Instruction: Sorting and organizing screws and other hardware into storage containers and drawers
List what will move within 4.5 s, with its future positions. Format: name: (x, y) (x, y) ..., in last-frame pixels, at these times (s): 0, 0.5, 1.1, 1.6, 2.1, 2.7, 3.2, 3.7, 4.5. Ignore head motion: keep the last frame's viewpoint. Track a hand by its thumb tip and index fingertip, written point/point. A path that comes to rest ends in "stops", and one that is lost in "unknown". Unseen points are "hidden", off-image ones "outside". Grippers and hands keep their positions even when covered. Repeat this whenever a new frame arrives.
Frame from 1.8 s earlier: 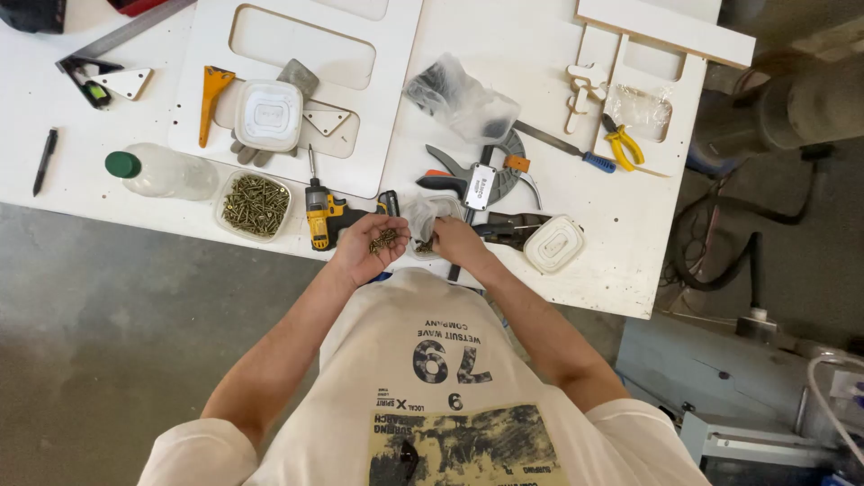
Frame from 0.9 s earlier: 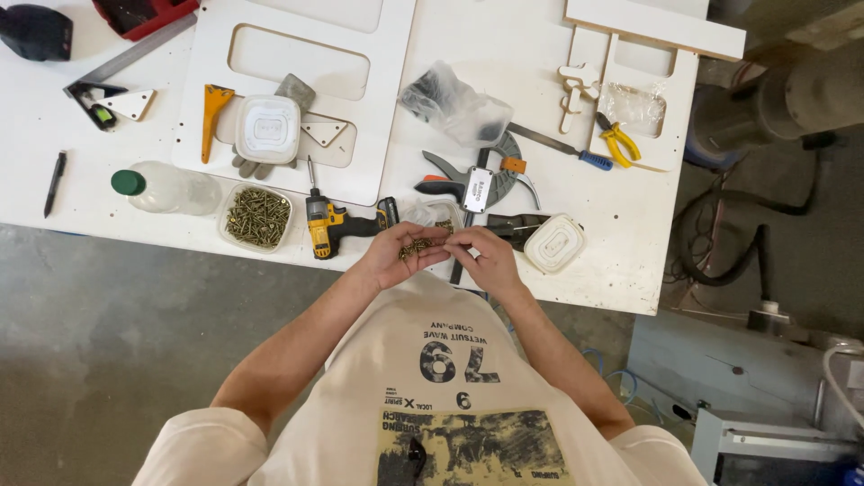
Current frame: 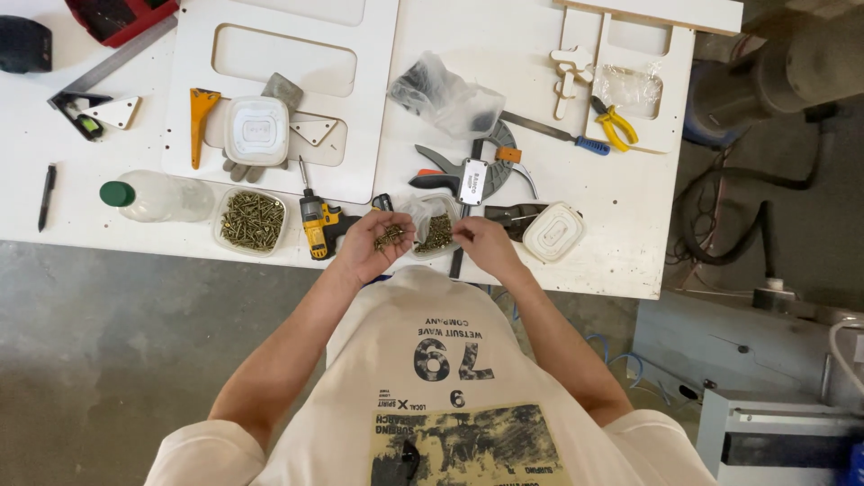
handful of brass screws: (390, 236) (383, 242) (386, 242) (414, 239) (436, 186) (461, 127) hidden hidden hidden
white square plastic lid: (553, 232) (553, 232) (553, 232) (553, 232) (553, 232) (553, 232) (553, 232) (550, 239) (430, 224)
left hand: (386, 214)/(408, 217) (378, 218)/(401, 221) (384, 220)/(407, 223) (414, 216)/(436, 220) (517, 194)/(506, 203) (495, 190)/(496, 162) (406, 245)/(400, 241) (442, 245)/(445, 240) (402, 252)/(412, 247)
right hand: (456, 235)/(453, 230) (430, 234)/(436, 239) (439, 233)/(433, 231) (452, 222)/(452, 216) (480, 177)/(458, 175) (469, 114)/(454, 116) (451, 125)/(455, 118) (572, 238)/(590, 243) (462, 203)/(466, 208)

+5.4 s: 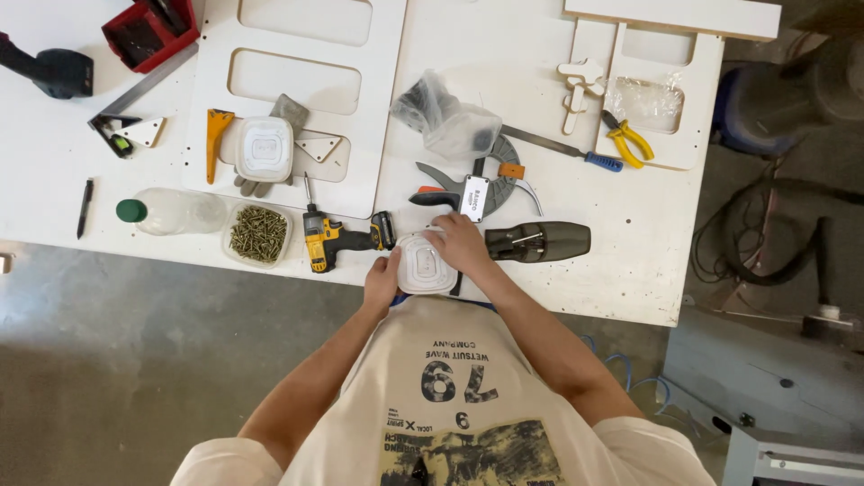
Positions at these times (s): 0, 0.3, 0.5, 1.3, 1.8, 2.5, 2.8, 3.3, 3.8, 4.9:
clear plastic tub of brass screws with a small bag: (427, 266) (429, 265) (429, 266) (383, 342) (335, 457) (344, 470) (357, 463) (360, 460) (364, 464) (345, 475)
white square plastic lid: (427, 263) (428, 264) (428, 266) (382, 333) (337, 444) (343, 459) (354, 451) (356, 448) (361, 451) (347, 461)
wide white drawer with blue front: hidden hidden hidden hidden (404, 272) (388, 277) (386, 304) (388, 321) (390, 325) (395, 318)
left hand: (399, 249)/(398, 269) (398, 244)/(402, 262) (400, 244)/(403, 262) (356, 339)/(364, 360) (320, 470)/(330, 480) outside/(337, 478) (343, 478)/(348, 477) (345, 474)/(350, 478) (349, 478)/(354, 481) outside/(337, 485)
right hand: (427, 233)/(437, 226) (405, 223)/(424, 232) (405, 224)/(426, 231) (408, 346)/(419, 359) (413, 312)/(417, 284) (405, 342)/(409, 313) (400, 381)/(405, 350) (390, 422)/(397, 388) (385, 435)/(397, 401) (413, 395)/(409, 388)

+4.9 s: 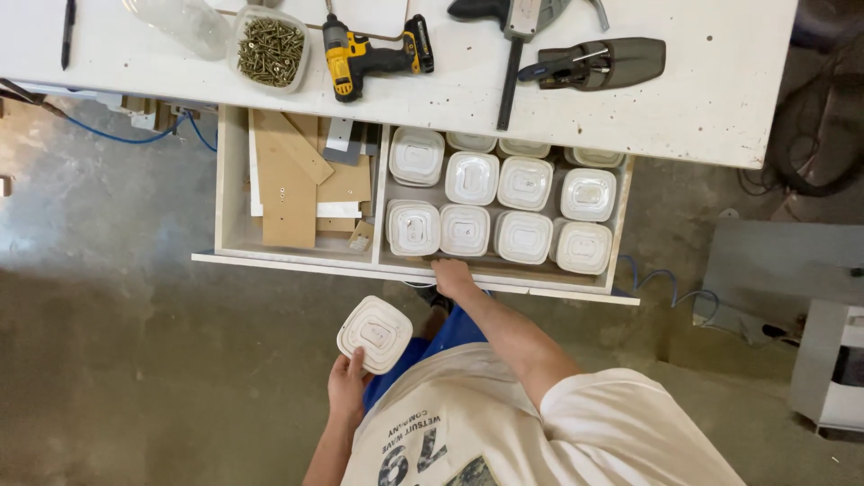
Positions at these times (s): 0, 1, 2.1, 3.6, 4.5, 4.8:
clear plastic tub of brass screws with a small bag: (374, 336) (380, 301) (313, 294) (415, 199) stops
white square plastic lid: (374, 335) (380, 300) (314, 293) (415, 197) stops
wide white drawer with blue front: (419, 205) (401, 228) stops
clear plastic tub of small silver hardware: (416, 157) (416, 157) (406, 142) (520, 209) (539, 208) (544, 214)
white square plastic lid: (416, 154) (416, 154) (405, 140) (520, 205) (540, 205) (546, 211)
left hand: (358, 347)/(366, 347) (364, 308)/(371, 311) (289, 300)/(297, 298) (414, 191)/(407, 177) (410, 155)/(416, 149) (407, 156)/(412, 151)
right hand: (442, 280)/(438, 273) (418, 248)/(421, 260) (415, 153)/(412, 161) (526, 243)/(528, 249) (532, 247)/(531, 248) (531, 252)/(529, 256)

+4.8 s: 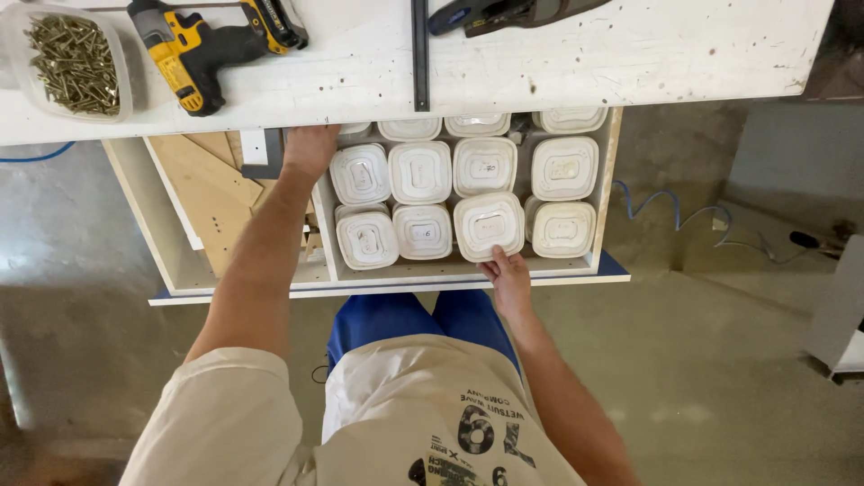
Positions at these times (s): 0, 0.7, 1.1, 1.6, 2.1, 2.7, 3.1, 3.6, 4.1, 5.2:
clear plastic tub of small silver hardware: (489, 227) (481, 243) (479, 250) (487, 284) (496, 366) (484, 418) (511, 484) outside (491, 480) (332, 393)
white square plastic lid: (489, 225) (482, 243) (480, 252) (486, 291) (493, 380) (483, 435) outside outside outside (326, 412)
left hand: (334, 136)/(338, 128) (409, 201)/(413, 198) outside outside outside outside/(408, 483) outside outside outside (309, 410)/(293, 377)
right hand: (495, 243)/(495, 245) (483, 257)/(485, 263) (487, 263)/(486, 266) (498, 299)/(499, 295) (505, 383)/(507, 377) (498, 433)/(501, 428) outside outside outside/(506, 485) (346, 367)/(356, 349)

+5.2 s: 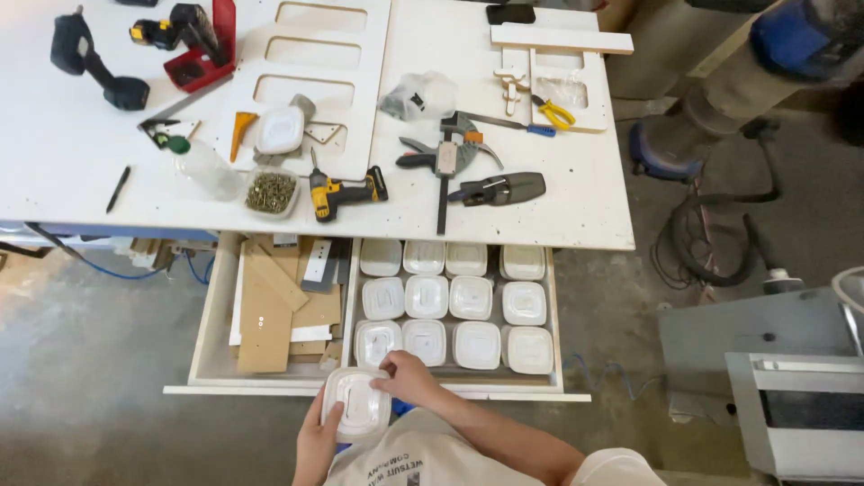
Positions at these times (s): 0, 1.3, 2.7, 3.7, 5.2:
clear plastic tub of small silver hardware: (356, 404) (279, 399) (390, 167) (391, 138) (391, 138)
white square plastic lid: (356, 402) (313, 393) (514, 200) (536, 193) (536, 193)
left hand: (340, 405)/(327, 387) (303, 373)/(308, 360) (368, 191)/(371, 204) (388, 221)/(386, 225) (399, 165)/(417, 167)
right hand: (372, 384)/(381, 372) (331, 382)/(350, 368) (532, 212)/(534, 222) (439, 209)/(442, 199) (419, 169)/(417, 162)

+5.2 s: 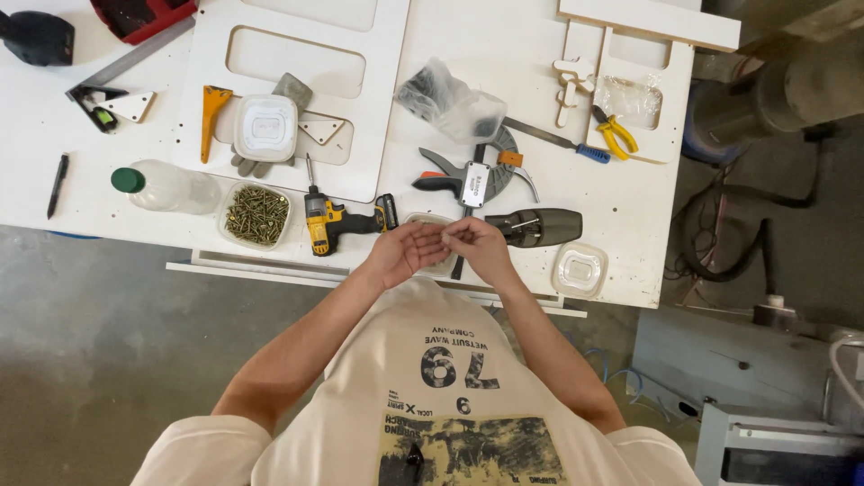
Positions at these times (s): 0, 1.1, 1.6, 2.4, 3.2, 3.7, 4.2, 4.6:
left hand: (422, 223)/(443, 226) (420, 220)/(444, 219) (422, 220)/(446, 220) (426, 221)/(450, 221) (430, 226)/(442, 217) (374, 216)/(394, 216) (379, 227)/(397, 226) (394, 225)/(411, 226)
right hand: (447, 240)/(446, 230) (446, 237)/(447, 223) (453, 231)/(455, 221) (449, 232)/(449, 222) (471, 227)/(473, 217) (425, 244)/(427, 238) (423, 241)/(425, 237) (444, 229)/(441, 228)

